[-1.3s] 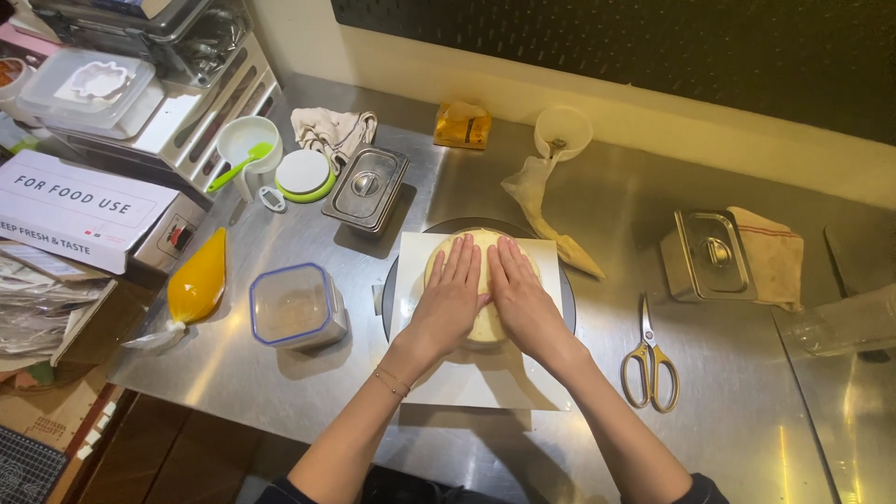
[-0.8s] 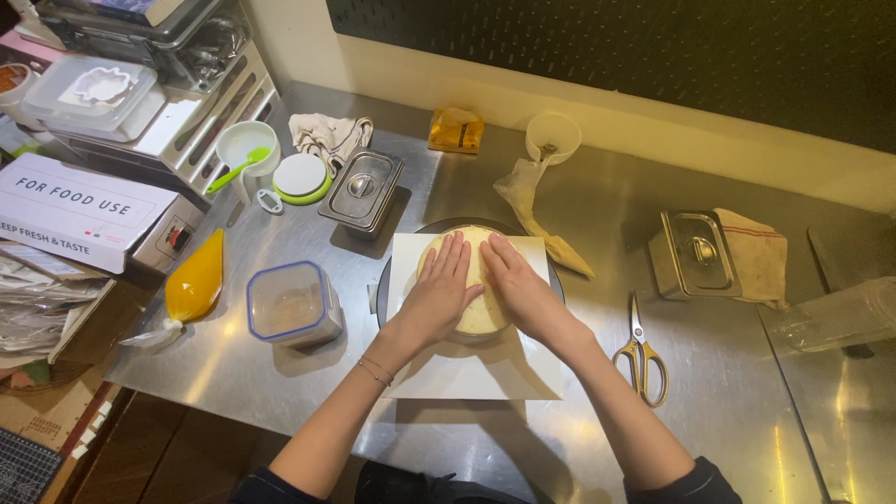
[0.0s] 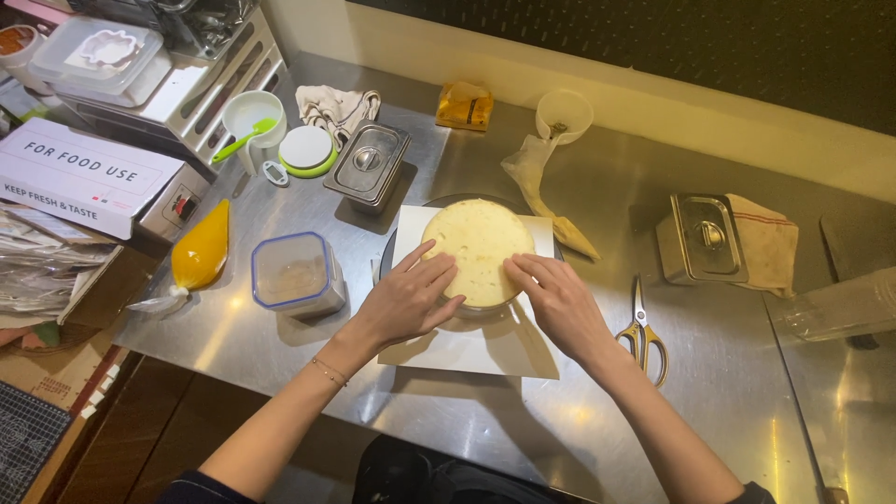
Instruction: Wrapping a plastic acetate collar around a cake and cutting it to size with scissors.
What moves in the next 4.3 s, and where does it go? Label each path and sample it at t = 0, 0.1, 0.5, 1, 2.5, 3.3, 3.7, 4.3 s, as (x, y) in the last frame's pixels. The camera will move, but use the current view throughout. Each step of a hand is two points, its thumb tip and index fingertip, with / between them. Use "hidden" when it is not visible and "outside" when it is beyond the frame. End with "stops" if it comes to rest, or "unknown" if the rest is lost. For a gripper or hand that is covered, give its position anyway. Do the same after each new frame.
left hand: (466, 302)/(457, 274) (468, 308)/(459, 283) (478, 319)/(454, 308) (518, 328)/(503, 287) (474, 254)/(450, 227) (452, 270)/(435, 255) (457, 273)/(436, 260) (469, 250)/(462, 224)
right hand: (536, 284)/(506, 274) (530, 293)/(502, 287) (505, 300)/(495, 306) (528, 279)/(507, 272) (517, 254)/(506, 232) (523, 250)/(512, 238) (525, 259)/(507, 242) (489, 244)/(467, 218)

